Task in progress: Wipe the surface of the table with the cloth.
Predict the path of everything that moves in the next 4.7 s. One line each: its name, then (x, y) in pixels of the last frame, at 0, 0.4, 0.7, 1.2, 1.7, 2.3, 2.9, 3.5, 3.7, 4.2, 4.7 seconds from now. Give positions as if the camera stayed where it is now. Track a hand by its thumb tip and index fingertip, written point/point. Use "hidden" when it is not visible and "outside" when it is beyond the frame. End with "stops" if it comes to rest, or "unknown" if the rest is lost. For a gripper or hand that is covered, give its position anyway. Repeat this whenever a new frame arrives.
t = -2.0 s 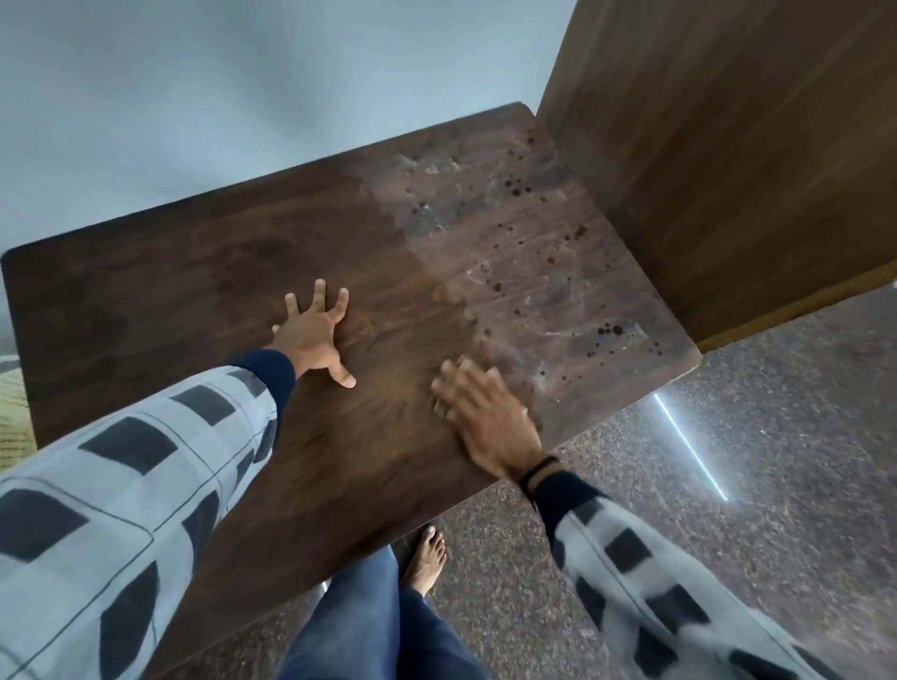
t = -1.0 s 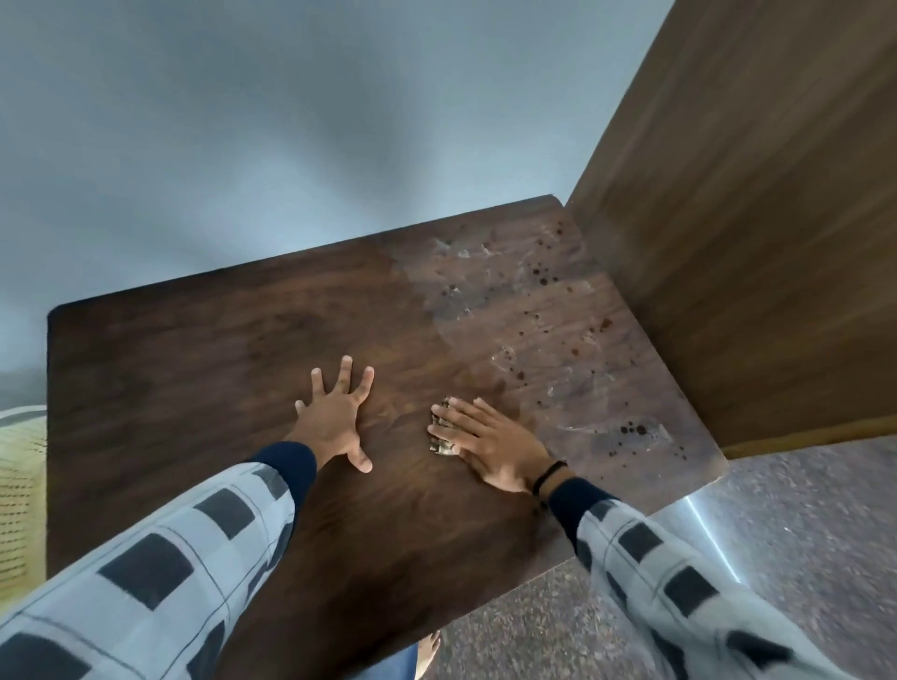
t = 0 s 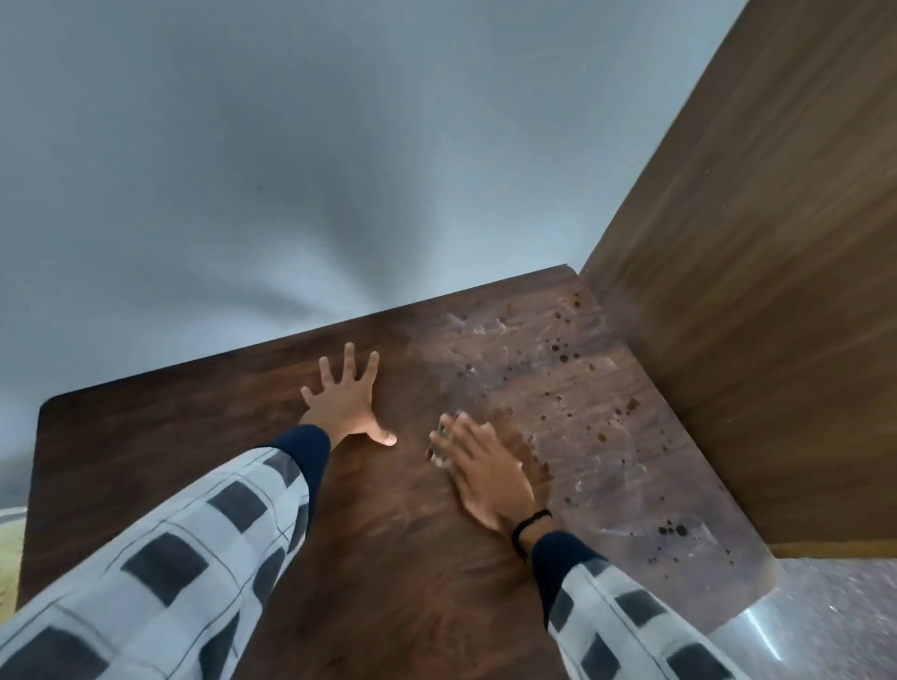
small checkered cloth: (440, 451) (432, 403) (428, 374) (411, 355) (382, 359) (402, 317) (398, 346) (439, 314) (420, 354) (443, 358) (463, 358)
right hand: (450, 463)/(435, 430) (440, 418)/(430, 388) (441, 379)/(429, 355) (418, 365)/(412, 340) (393, 371)/(378, 349) (417, 321)/(411, 302) (410, 354)/(399, 338) (452, 317)/(448, 301) (432, 360)/(423, 344) (455, 365)/(446, 348) (473, 367)/(469, 351)

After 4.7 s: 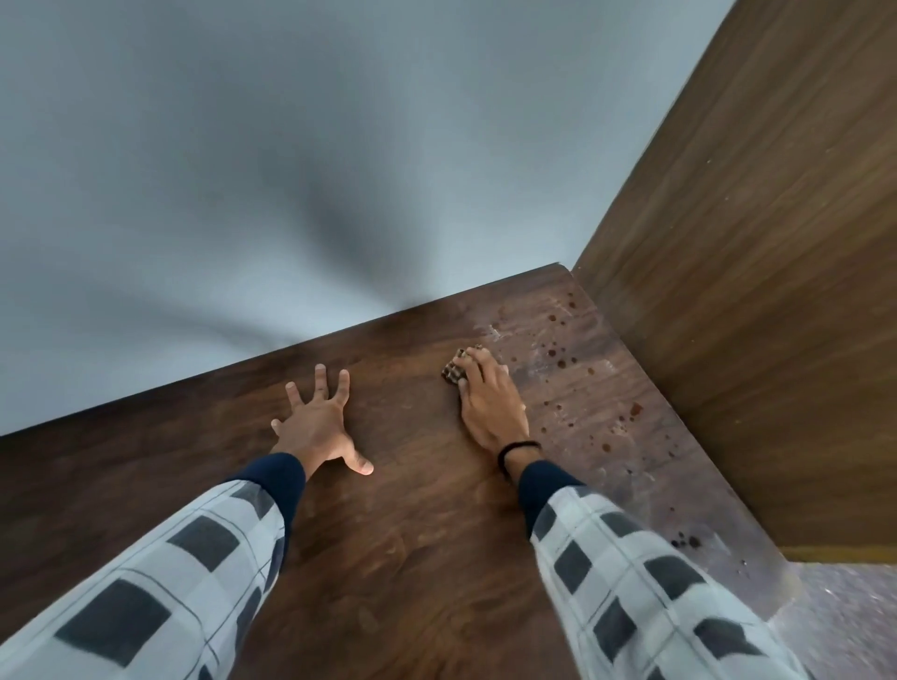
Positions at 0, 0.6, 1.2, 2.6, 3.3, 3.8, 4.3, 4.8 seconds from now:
small checkered cloth: (455, 370) (443, 424) (467, 407) (462, 490) (499, 461) (514, 464) (512, 486) (488, 529)
left hand: (367, 479)/(343, 372) (366, 479)/(342, 371) (366, 480)/(343, 372) (364, 479)/(343, 373) (432, 588)/(430, 448) stops
right hand: (466, 380)/(461, 362) (460, 432)/(444, 403) (477, 424)/(475, 395) (480, 506)/(464, 473) (515, 474)/(501, 442) (530, 479)/(525, 446) (526, 509)/(521, 472) (501, 553)/(493, 513)

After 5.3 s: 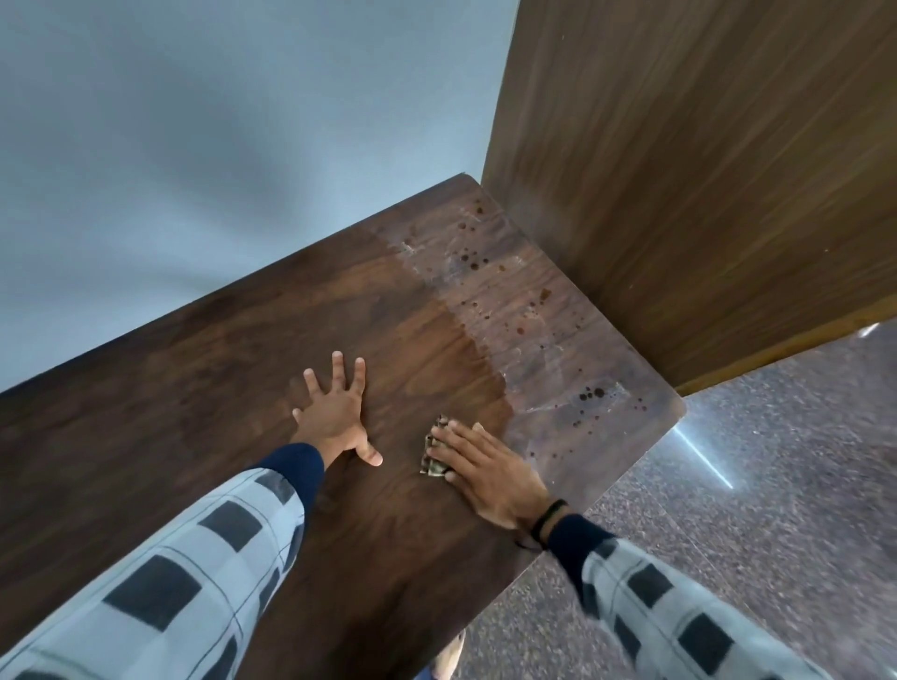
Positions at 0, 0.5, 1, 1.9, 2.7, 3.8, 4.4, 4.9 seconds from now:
small checkered cloth: (436, 454) (454, 451) (470, 411) (467, 453) (498, 506) (466, 535) (513, 471) (516, 463)
left hand: (376, 470)/(358, 361) (377, 469)/(359, 361) (377, 471)/(361, 361) (376, 473)/(366, 368) (434, 524)/(418, 416) (434, 525)/(419, 416) (435, 528)/(417, 415) (449, 499)/(421, 394)
right hand: (450, 470)/(432, 444) (471, 463)/(453, 437) (485, 423)/(473, 394) (477, 472)/(474, 437) (517, 528)/(501, 492) (480, 565)/(465, 528) (523, 491)/(513, 456) (527, 485)/(514, 450)

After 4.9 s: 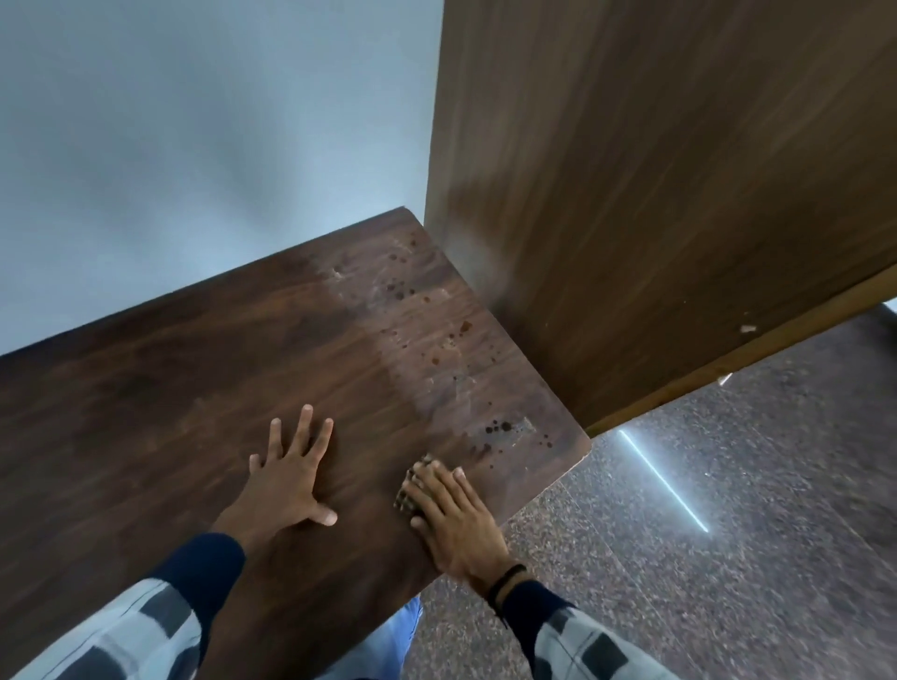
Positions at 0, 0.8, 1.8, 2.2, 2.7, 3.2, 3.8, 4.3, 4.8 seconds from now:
small checkered cloth: (411, 494) (398, 415) (383, 351) (366, 335) (348, 320) (343, 293) (306, 314) (297, 294) (285, 266)
left hand: (335, 527)/(321, 419) (304, 402)/(268, 325) (302, 404)/(269, 327) (303, 402)/(269, 327) (304, 401)/(268, 326) stops
right hand: (418, 517)/(411, 480) (413, 428)/(400, 395) (391, 362)/(394, 336) (381, 344)/(375, 320) (363, 328)/(356, 304) (354, 303)/(352, 280) (319, 322)/(308, 301) (311, 301)/(296, 282) (306, 270)/(289, 251)

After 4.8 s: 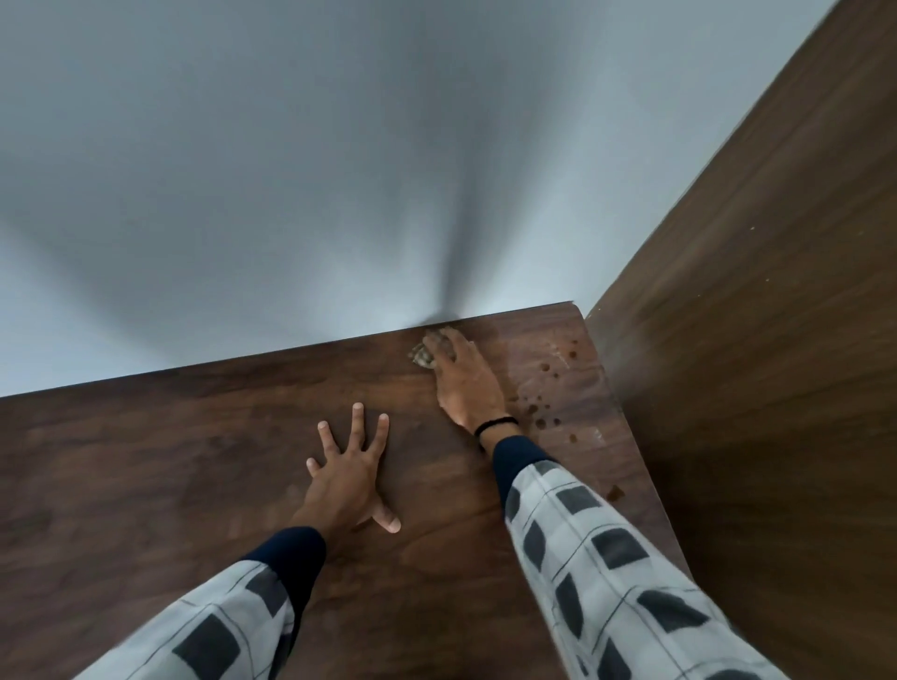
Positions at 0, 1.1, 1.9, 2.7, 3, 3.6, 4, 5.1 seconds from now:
small checkered cloth: (423, 353) (448, 336) (456, 365) (469, 380) (489, 354) (477, 433) (488, 446) (557, 470)
left hand: (396, 535)/(381, 415) (395, 534)/(382, 414) (398, 535)/(383, 413) (398, 532)/(382, 412) (398, 534)/(383, 411) (436, 522)/(421, 401) (444, 528)/(430, 407) (444, 535)/(434, 408)
right hand: (444, 364)/(432, 336) (464, 351)/(454, 325) (470, 380)/(464, 354) (481, 392)/(474, 365) (495, 369)/(497, 345) (488, 447)/(481, 417) (500, 463)/(494, 430) (570, 489)/(566, 455)

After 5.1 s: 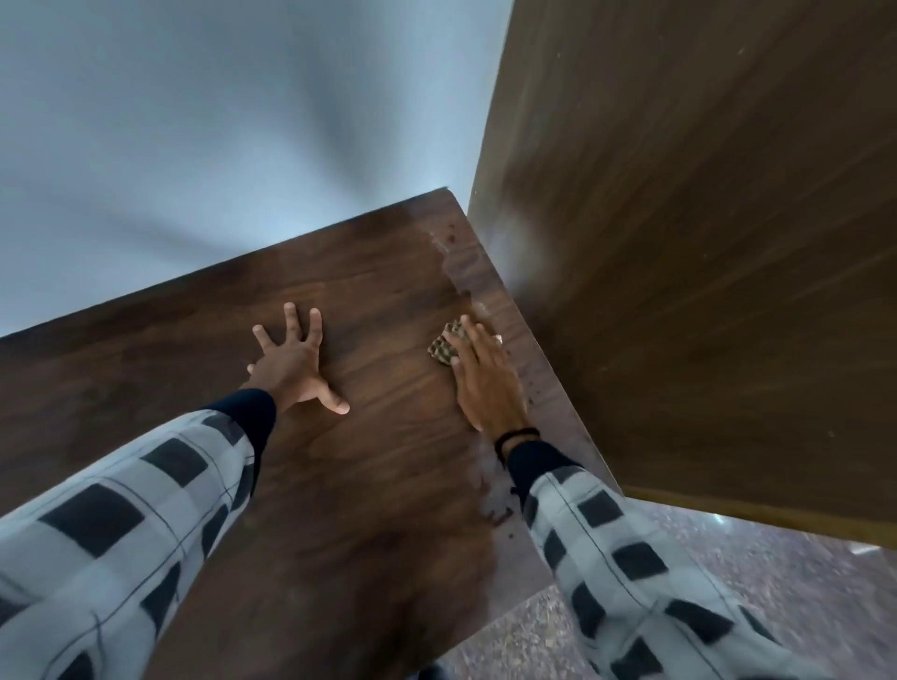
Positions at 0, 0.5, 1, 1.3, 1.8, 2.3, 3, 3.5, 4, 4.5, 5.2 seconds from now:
small checkered cloth: (446, 345) (458, 362) (458, 411) (441, 475) (447, 507) (459, 533) (505, 507) (535, 495) (528, 488) (489, 468) (517, 378)
left hand: (344, 422)/(315, 313) (342, 422)/(314, 315) (393, 441)/(382, 335) (399, 458)/(391, 351) stops
right hand: (458, 358)/(452, 330) (470, 380)/(470, 350) (476, 432)/(466, 395) (457, 495)/(446, 457) (469, 524)/(452, 485) (484, 552)/(463, 512) (509, 532)/(517, 491) (542, 520)/(542, 482) (534, 512)/(537, 473) (504, 485)/(493, 449) (530, 393)/(523, 365)

